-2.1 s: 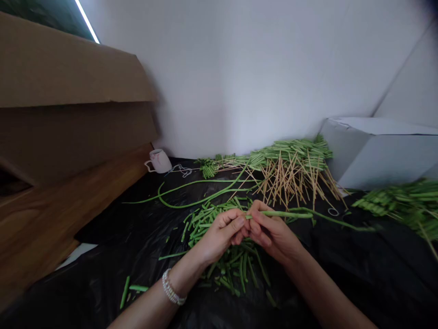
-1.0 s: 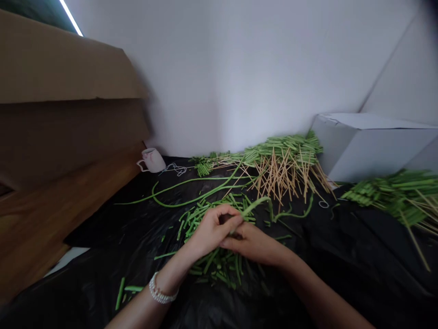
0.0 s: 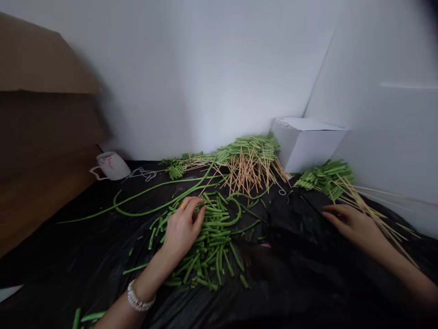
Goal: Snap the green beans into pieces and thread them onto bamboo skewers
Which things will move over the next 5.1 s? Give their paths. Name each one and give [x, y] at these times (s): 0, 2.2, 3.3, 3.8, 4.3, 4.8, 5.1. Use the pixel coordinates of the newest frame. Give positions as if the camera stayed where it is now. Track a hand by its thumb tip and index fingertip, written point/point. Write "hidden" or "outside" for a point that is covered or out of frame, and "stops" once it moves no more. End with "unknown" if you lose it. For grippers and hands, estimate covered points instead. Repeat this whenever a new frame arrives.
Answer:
smartphone: hidden [218, 208] [215, 220] [214, 220] [212, 217] [209, 215] [205, 215]
left hand: [204, 208]/[205, 204] [207, 214]/[222, 202] [199, 203]/[223, 210] [199, 203]/[221, 207] [196, 201]/[219, 205] [191, 200]/[218, 202] [187, 200]/[211, 197]
right hand: [323, 213]/[322, 211] [212, 226]/[239, 187] [221, 215]/[220, 203] [217, 222]/[220, 200] [222, 219]/[222, 197] [205, 244]/[231, 199] [198, 252]/[228, 203]

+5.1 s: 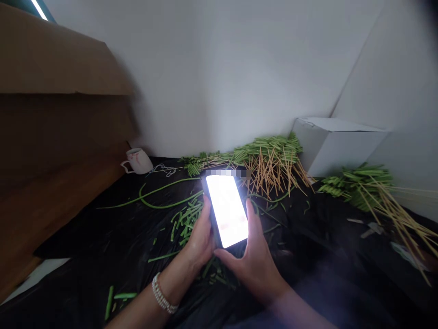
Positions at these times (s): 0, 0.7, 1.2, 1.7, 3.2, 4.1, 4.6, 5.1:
smartphone: [227, 211] [227, 208] [229, 207] [234, 208] [342, 213] [351, 219] stops
left hand: [209, 196]/[232, 195] [208, 193]/[229, 188] [209, 193]/[229, 186] [214, 194]/[232, 188] [225, 201]/[235, 196] unknown
right hand: [219, 247]/[251, 202] [227, 240]/[253, 198] [234, 234]/[253, 196] [239, 231]/[258, 194] [342, 229]/[366, 202] [224, 207]/[223, 210] [231, 202]/[232, 210] [231, 216]/[233, 219]

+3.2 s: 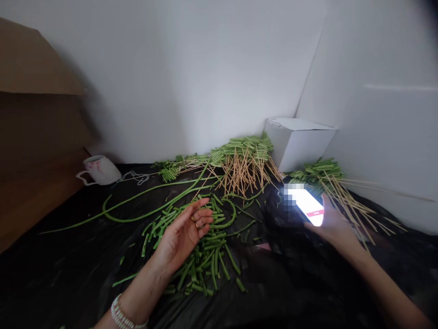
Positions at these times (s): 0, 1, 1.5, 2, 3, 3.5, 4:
long green bean: [233, 209] hidden hidden hidden [207, 186] [222, 197] [224, 201]
right hand: [306, 218]/[323, 192] [198, 213]/[199, 216] [206, 207]/[208, 214] [205, 221]/[207, 224] [195, 198]/[191, 197] [198, 211]/[198, 209] [195, 216]/[199, 217]

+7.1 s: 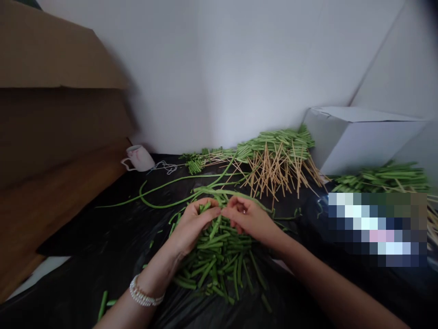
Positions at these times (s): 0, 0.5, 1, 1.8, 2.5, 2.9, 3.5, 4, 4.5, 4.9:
long green bean: [229, 194] [228, 195] [237, 203] [240, 203] [230, 210] [228, 207] [229, 202] [232, 199] [233, 197] [232, 204]
left hand: [223, 209]/[218, 212] [226, 216]/[227, 223] [229, 219]/[230, 229] [228, 215]/[227, 229] [225, 215]/[225, 208] [226, 211]/[223, 219] [228, 220]/[223, 231] [219, 216]/[212, 230] [216, 216]/[204, 229] [225, 210]/[219, 214]
right hand: [220, 211]/[227, 214] [223, 208]/[227, 212] [222, 208]/[229, 212] [225, 208]/[229, 224] [217, 226]/[235, 240] [218, 229]/[221, 226] [225, 207]/[227, 218] [226, 211]/[230, 220] [228, 211]/[236, 226] [212, 227]/[223, 237]

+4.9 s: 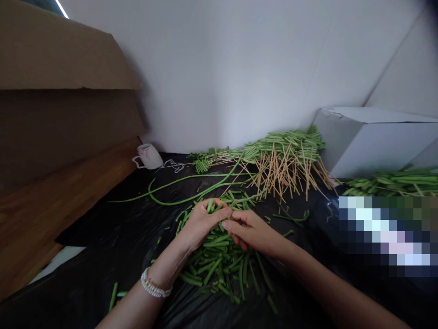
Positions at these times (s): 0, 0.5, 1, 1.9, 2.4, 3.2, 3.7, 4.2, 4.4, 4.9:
long green bean: [241, 203] [243, 198] [248, 198] [243, 200] [240, 202] [233, 212] [254, 205] stops
left hand: [234, 209]/[227, 212] [231, 212]/[226, 221] [231, 209]/[232, 221] [234, 221]/[229, 222] [226, 204]/[225, 209] [226, 219]/[232, 228] [231, 220]/[229, 233] [228, 226]/[219, 236] [224, 201]/[219, 215] [242, 227]/[237, 220]
right hand: [221, 225]/[231, 235] [236, 201]/[235, 209] [232, 205]/[234, 212] [232, 210]/[239, 228] [230, 224]/[238, 238] [236, 201]/[237, 230] [228, 212]/[237, 232] [234, 215]/[244, 229] [228, 227]/[246, 241] [223, 243]/[237, 247]

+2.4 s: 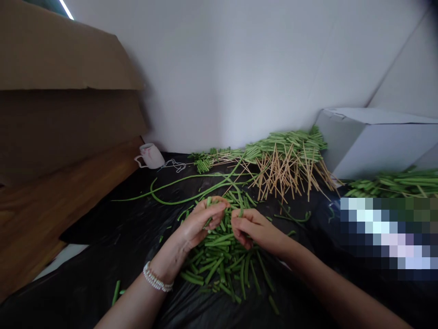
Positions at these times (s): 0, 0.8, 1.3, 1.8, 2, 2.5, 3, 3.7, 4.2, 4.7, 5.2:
long green bean: [241, 202] [235, 211] [255, 205] [255, 205] [252, 208] [253, 208] [246, 205] [254, 208] [240, 218] [235, 212] [250, 196]
left hand: [227, 204]/[226, 208] [228, 218]/[234, 227] [232, 220]/[231, 232] [229, 225]/[220, 235] [226, 201]/[220, 214] [243, 227]/[238, 219] [237, 223]/[230, 225] [232, 211]/[229, 221] [240, 224]/[237, 219] [241, 226]/[238, 231] [228, 207]/[221, 220]
right hand: [231, 223]/[240, 238] [237, 200]/[238, 229] [229, 212]/[238, 232] [236, 214]/[245, 228] [229, 227]/[247, 241] [225, 243]/[238, 247] [229, 212]/[242, 233] [233, 213]/[242, 231] [218, 241]/[232, 247] [230, 212]/[246, 232] [242, 198]/[248, 221]

